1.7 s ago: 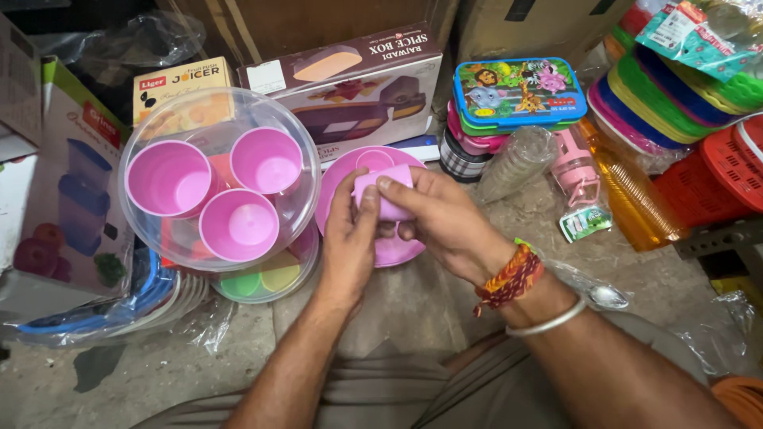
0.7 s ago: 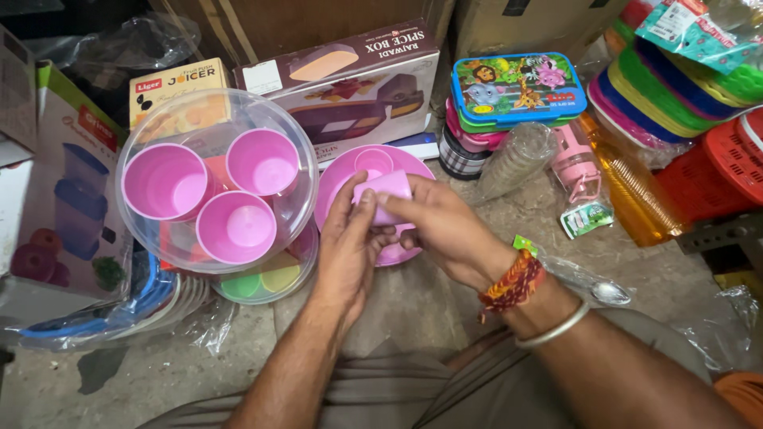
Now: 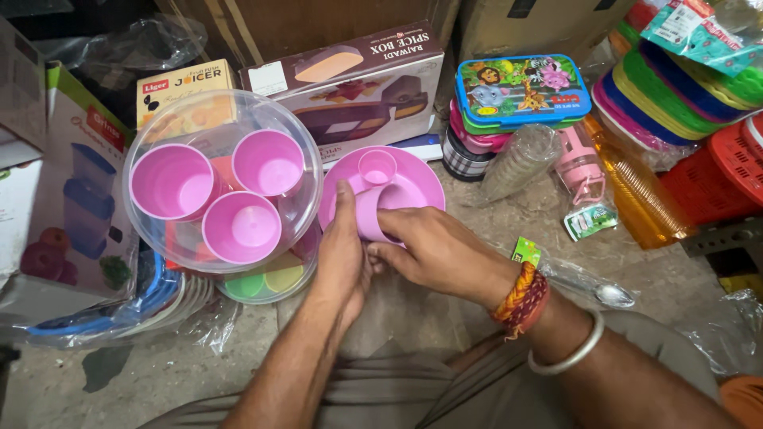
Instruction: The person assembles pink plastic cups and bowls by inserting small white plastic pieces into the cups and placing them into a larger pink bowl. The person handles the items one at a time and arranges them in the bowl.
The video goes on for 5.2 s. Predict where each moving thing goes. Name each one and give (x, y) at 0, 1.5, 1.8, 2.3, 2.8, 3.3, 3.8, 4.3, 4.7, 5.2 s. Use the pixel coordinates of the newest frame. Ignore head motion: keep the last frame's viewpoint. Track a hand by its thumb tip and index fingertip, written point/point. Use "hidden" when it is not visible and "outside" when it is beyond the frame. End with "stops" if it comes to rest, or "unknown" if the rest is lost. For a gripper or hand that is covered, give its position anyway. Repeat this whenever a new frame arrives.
pink plastic cup: (374, 214) (396, 220) (401, 223) (398, 220) (401, 225) (393, 195) (393, 202) (379, 199) (398, 205) (385, 190)
left hand: (340, 183)/(382, 193) (368, 200)/(384, 197) (371, 193)/(399, 215) (366, 186)/(398, 212) (377, 190)/(403, 206) (386, 208)/(369, 179) (365, 192)/(380, 196) (342, 185)/(377, 208) (382, 191)/(397, 183) (377, 193)/(369, 183)
right hand: (374, 252)/(369, 229) (397, 209)/(398, 195) (411, 201)/(406, 189) (413, 201)/(413, 187) (418, 205)/(413, 194) (423, 167)/(406, 178) (386, 218)/(384, 229) (385, 232)/(376, 233) (402, 187)/(403, 220) (398, 188)/(394, 201)

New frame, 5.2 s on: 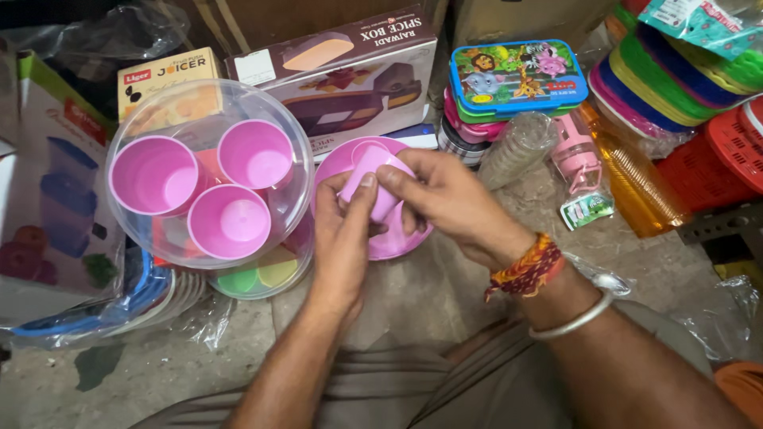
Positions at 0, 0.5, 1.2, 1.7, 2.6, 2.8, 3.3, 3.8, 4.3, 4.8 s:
pink plastic cup: (376, 182) (377, 180) (352, 109) (230, 123) (242, 157) stops
pink plastic cup: (370, 147) (370, 147) (370, 147) (370, 147) (370, 147) (369, 151) (368, 156) (379, 141) (372, 182) (374, 184)
left hand: (365, 185)/(358, 176) (360, 184)/(357, 162) (340, 179)/(361, 169) (335, 179)/(349, 163) (330, 187)/(339, 177) (340, 198)/(336, 187) (344, 206)/(344, 202) (348, 205)/(352, 201) (371, 197)/(346, 163) (352, 182)/(363, 185)
right hand: (386, 180)/(382, 193) (384, 195)/(382, 150) (367, 128)/(387, 87) (256, 163)/(260, 107) (270, 203)/(240, 139) (300, 147)/(288, 109) (396, 188)/(383, 163) (401, 165)/(385, 141) (392, 173)/(386, 188) (370, 196)/(362, 205)

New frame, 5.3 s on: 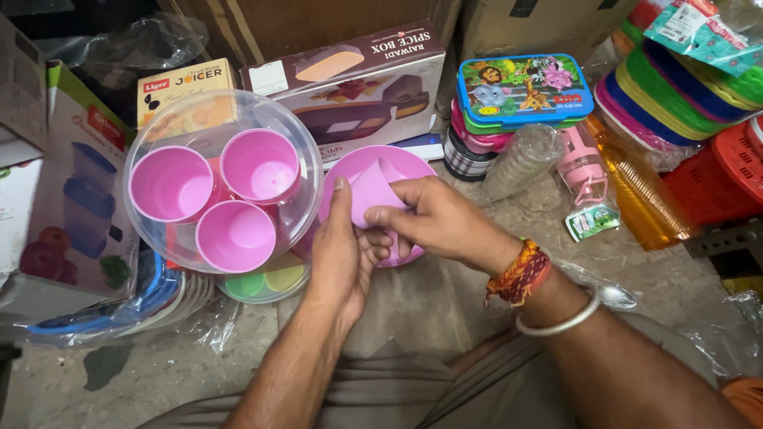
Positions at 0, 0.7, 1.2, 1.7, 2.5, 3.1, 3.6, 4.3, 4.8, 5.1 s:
pink plastic cup: (374, 194) (387, 185) (380, 199) (400, 215) (412, 200) (410, 212) (415, 212) (417, 207) (384, 195) (387, 199)
left hand: (342, 184)/(380, 200) (367, 199)/(374, 185) (345, 189)/(380, 199) (365, 202)/(391, 196) (387, 205)/(403, 195) (380, 195)/(409, 192) (402, 221)/(402, 189) (410, 211)/(403, 185) (338, 178)/(393, 185) (349, 183)/(396, 191)
right hand: (373, 212)/(372, 221) (390, 197)/(381, 204) (412, 174)/(410, 163) (414, 198)/(407, 190) (425, 191)/(421, 190) (410, 194)/(417, 182) (406, 206)/(414, 190) (411, 202)/(418, 187) (403, 199)/(398, 173) (397, 185)/(386, 161)

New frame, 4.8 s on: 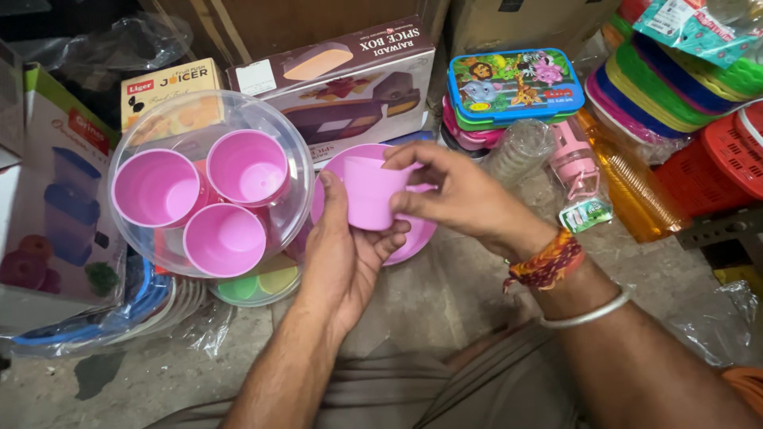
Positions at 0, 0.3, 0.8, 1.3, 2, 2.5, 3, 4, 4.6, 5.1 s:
pink plastic cup: (374, 192) (378, 195) (374, 192) (363, 112) (225, 151) (197, 125) (206, 138) (213, 140) stops
left hand: (325, 175)/(382, 181) (338, 180)/(386, 187) (333, 177)/(388, 193) (312, 182)/(376, 182) (295, 178)/(326, 162) (308, 182)/(327, 166) (311, 182)/(323, 165) (344, 214)/(348, 212) stops
right hand: (392, 195)/(387, 169) (386, 181)/(375, 157) (396, 170)/(374, 151) (394, 128)/(391, 121) (257, 189)/(246, 169) (219, 166)/(217, 137) (229, 180)/(212, 146) (382, 224)/(375, 210) (392, 227)/(377, 206) (384, 227)/(373, 202)

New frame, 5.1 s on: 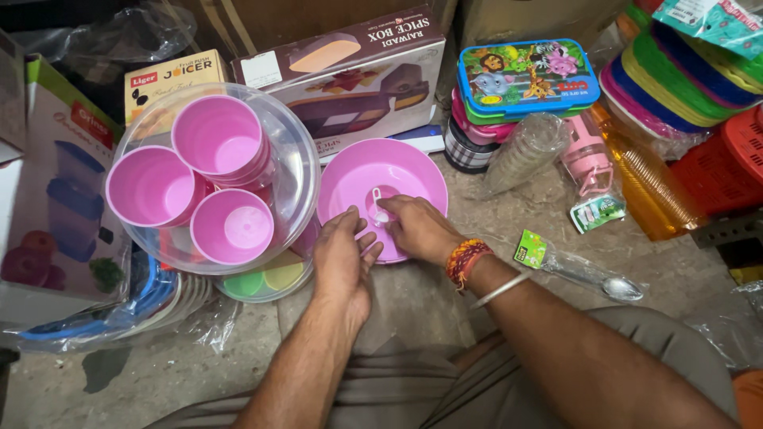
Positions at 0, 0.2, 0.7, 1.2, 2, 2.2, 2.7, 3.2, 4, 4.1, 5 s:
pink plastic cup: (380, 205) (380, 205) (380, 200) (357, 206) (374, 200) (374, 196) (377, 181) (385, 203) (399, 215) (393, 223) (403, 227)
small white plastic spoon: (378, 204) (376, 200) (384, 196) (381, 174) hidden hidden hidden (354, 190) stops
left hand: (353, 211)/(356, 211) (356, 213)/(360, 212) (356, 212)/(361, 211) (344, 205)/(347, 201) (340, 193)/(354, 184) (342, 187)/(352, 166) (359, 186)/(352, 157) (336, 181)/(385, 208) (367, 197)/(390, 205) (363, 193)/(394, 219) (371, 199)/(398, 208)
right hand: (389, 225)/(378, 200) (389, 237)/(367, 207) (392, 213)/(385, 205) (405, 169)/(391, 176) (375, 193)/(375, 206) (374, 210)/(367, 221) (383, 188)/(375, 199) (402, 181)/(408, 166) (390, 209)/(399, 200) (389, 209)/(397, 197) (402, 202)/(400, 188)

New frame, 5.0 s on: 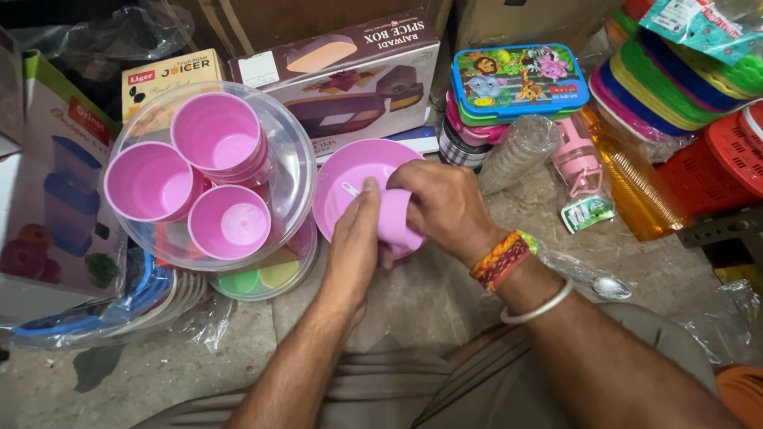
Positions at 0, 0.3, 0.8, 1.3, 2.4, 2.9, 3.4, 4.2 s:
pink plastic cup: (397, 220) (397, 214) (388, 222) (394, 225) (385, 195) (376, 188) (380, 190) (381, 184)
left hand: (366, 194)/(393, 204) (370, 193)/(390, 197) (352, 188)/(388, 218) (358, 197)/(395, 216) (355, 184)/(378, 187) (362, 189)/(362, 176) (358, 180)/(377, 190) (351, 182)/(369, 175)
right hand: (397, 198)/(395, 183) (390, 196)/(396, 185) (403, 204)/(396, 186) (394, 208)/(391, 194) (399, 188)/(403, 175) (387, 196)/(384, 201) (371, 194)/(369, 215) (381, 195)/(373, 203)

